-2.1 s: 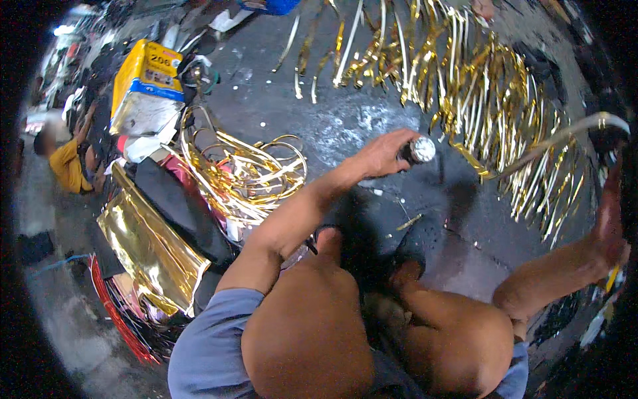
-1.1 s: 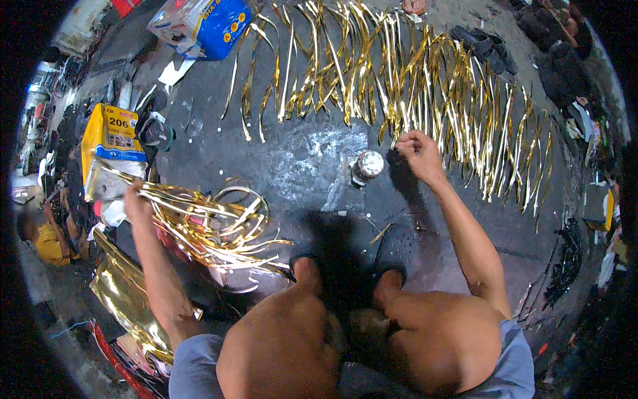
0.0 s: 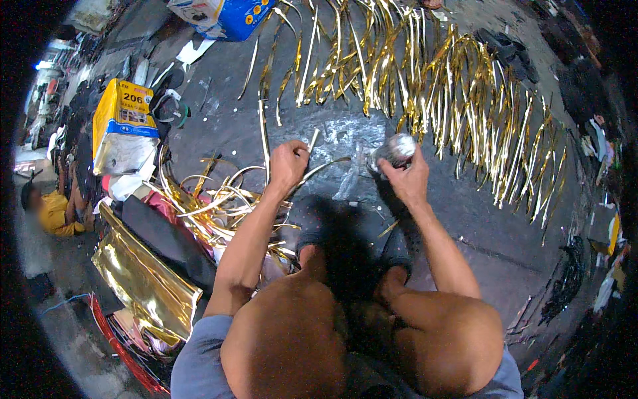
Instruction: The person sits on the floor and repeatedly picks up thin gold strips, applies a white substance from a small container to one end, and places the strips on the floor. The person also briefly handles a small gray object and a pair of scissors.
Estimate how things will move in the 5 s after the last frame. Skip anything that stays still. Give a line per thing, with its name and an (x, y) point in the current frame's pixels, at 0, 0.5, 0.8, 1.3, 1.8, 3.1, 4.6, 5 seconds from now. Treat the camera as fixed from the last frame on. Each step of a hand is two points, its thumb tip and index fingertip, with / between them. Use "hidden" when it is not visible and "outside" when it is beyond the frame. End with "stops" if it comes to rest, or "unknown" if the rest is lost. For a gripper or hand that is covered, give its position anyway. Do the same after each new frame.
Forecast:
small glue bottle: (393, 153) (396, 146) (423, 152) (379, 157) (379, 157) (358, 156) (429, 159) (380, 152)
thin gold strip: (299, 172) (329, 197) (346, 164) (334, 174) (313, 180) (561, 147) hidden hidden
thin gold strip: hidden hidden hidden hidden hidden (322, 160) (361, 170) (357, 162)
left hand: (306, 151)/(301, 148) (343, 183)/(352, 171) (353, 162)/(358, 156) (375, 171)/(384, 140) (379, 173)/(380, 145) (312, 167)/(308, 165) (363, 174)/(365, 167) (370, 166)/(371, 143)
right hand: (382, 161)/(402, 142) (382, 154)/(404, 142) (415, 155)/(435, 148) (379, 171)/(392, 147) (392, 160)/(398, 151) (560, 188)/(558, 186) (418, 166)/(440, 158) (378, 168)/(395, 149)

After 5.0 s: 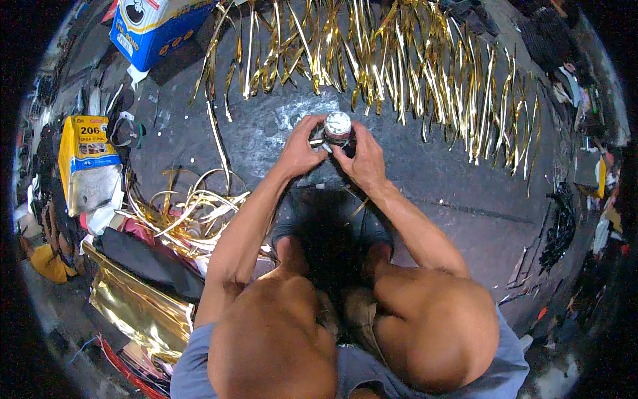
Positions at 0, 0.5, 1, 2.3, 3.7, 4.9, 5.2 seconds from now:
small glue bottle: (338, 129) (335, 127) (335, 130) (320, 135) (343, 128) (335, 129) (331, 131)
thin gold strip: (314, 144) (347, 133) (444, 133) hidden hidden hidden hidden
thin gold strip: (219, 146) (219, 146) (219, 146) (254, 126) (297, 150) (277, 170) (275, 173)
left hand: (328, 146)/(326, 122) (339, 144)/(332, 118) (336, 145)/(330, 119) (258, 133)/(258, 124) (318, 142)/(316, 140) (340, 143)/(331, 115) (333, 145)/(327, 118)
right hand: (337, 146)/(351, 123) (350, 134)/(354, 128) (550, 153)/(540, 126) (447, 152)/(453, 141) (332, 141)/(355, 107) (354, 132)/(357, 124) (349, 137)/(352, 128)

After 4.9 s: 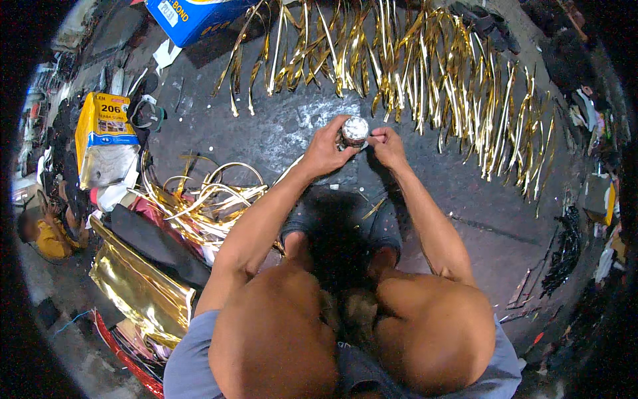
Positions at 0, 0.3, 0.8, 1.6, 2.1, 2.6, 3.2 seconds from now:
small glue bottle: (354, 132) (350, 134) (355, 131) (357, 134) (357, 134) (355, 130) (381, 132)
thin gold strip: (293, 167) (291, 169) (431, 141) (600, 101) hidden hidden hidden
thin gold strip: hidden hidden hidden hidden (138, 167) (303, 137) (323, 164)
left hand: (357, 147)/(352, 118) (350, 147)/(348, 121) (357, 144)/(353, 118) (204, 152)/(188, 164) (140, 149)/(137, 141) (303, 143)/(309, 131) (323, 167)/(339, 153)
right hand: (372, 137)/(376, 130) (367, 142)/(371, 134) (533, 157)/(540, 124) (606, 94)/(606, 95) (512, 182)/(513, 182) (346, 149)/(364, 117) (368, 144)/(390, 135)

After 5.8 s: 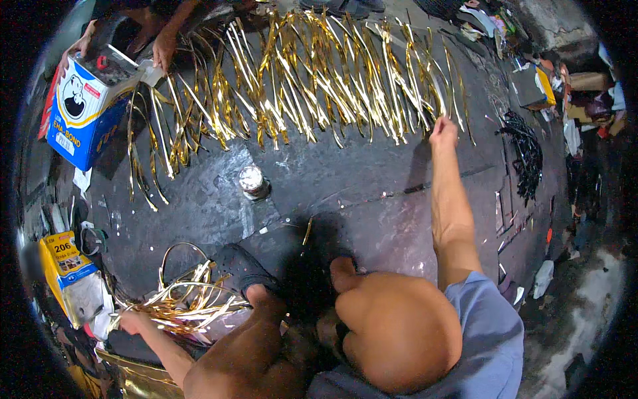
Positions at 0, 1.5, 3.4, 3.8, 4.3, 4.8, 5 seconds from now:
small glue bottle: (253, 183) (282, 148) (243, 182) (243, 182) (243, 182) (242, 164) (258, 149)
thin gold strip: (135, 315) (234, 195) hidden outside hidden hidden hidden
thin gold strip: hidden hidden hidden (182, 236) (165, 255) (230, 214) (230, 225)
left hand: (121, 309)/(125, 315) (234, 195)/(235, 191) (231, 202)/(212, 179) (153, 254)/(147, 267) (130, 248)/(124, 244) (232, 196)/(231, 182) (234, 203)/(233, 186)
right hand: (446, 113)/(444, 113) (266, 168)/(285, 139) unknown

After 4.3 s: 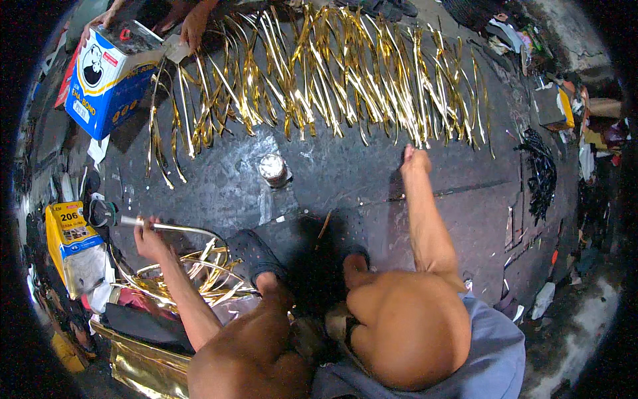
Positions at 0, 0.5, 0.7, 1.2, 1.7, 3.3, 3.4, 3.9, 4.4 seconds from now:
small glue bottle: (274, 171) (282, 151) (301, 138) (322, 146) (282, 161) (302, 158) (302, 158) (302, 158) (277, 170)
thin gold strip: (184, 228) (259, 198) (258, 209) (258, 211) (259, 189) (504, 33) outside (456, 82) hidden
thin gold strip: hidden hidden hidden hidden hidden hidden hidden (164, 211) (237, 194)
left hand: (150, 217)/(144, 212) (264, 180)/(265, 167) (266, 188)/(266, 171) (270, 194)/(277, 183) (272, 174)/(271, 160) (213, 234)/(190, 216) (210, 263)/(193, 244) (171, 224)/(166, 217) (248, 188)/(242, 172)
right hand: (417, 143)/(415, 144) (287, 168)/(292, 142) (299, 149)/(310, 134) (321, 154)/(339, 142) (288, 177)/(292, 147) (536, 29)/(527, 21) outside (471, 112)/(470, 114) (274, 183)/(281, 159)

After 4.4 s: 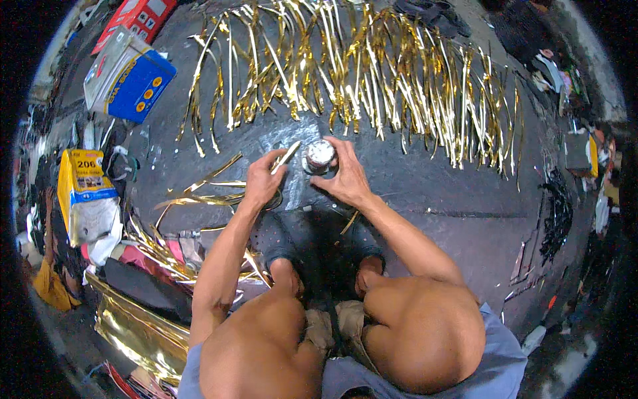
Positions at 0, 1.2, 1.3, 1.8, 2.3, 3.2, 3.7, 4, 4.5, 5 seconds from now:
small glue bottle: (319, 157) (383, 164) (385, 164) (395, 153) (377, 163) (332, 153) stops
thin gold strip: (274, 172) (318, 207) (315, 224) (315, 179) (289, 192) (266, 170) (272, 168) (391, 149) outside (359, 60)
thin gold strip: hidden (232, 176) (232, 176) (232, 176) (232, 176) (232, 176) (232, 176) (232, 176) (259, 188) (244, 182)
left hand: (286, 168)/(284, 151) (318, 214)/(321, 202) (317, 226)/(319, 217) (317, 185)/(317, 175) (283, 202)/(287, 190) (334, 170)/(334, 137) (332, 165)/(331, 141) (326, 165)/(327, 140) (254, 156)/(249, 139) (210, 153)/(208, 150)
right hand: (316, 168)/(328, 146) (377, 165)/(383, 165) (378, 166)/(382, 167) (391, 154)/(407, 146) (371, 161)/(399, 147) (333, 164)/(346, 134) (350, 155)/(354, 147) (476, 155)/(482, 130) outside (372, 75)/(372, 74)

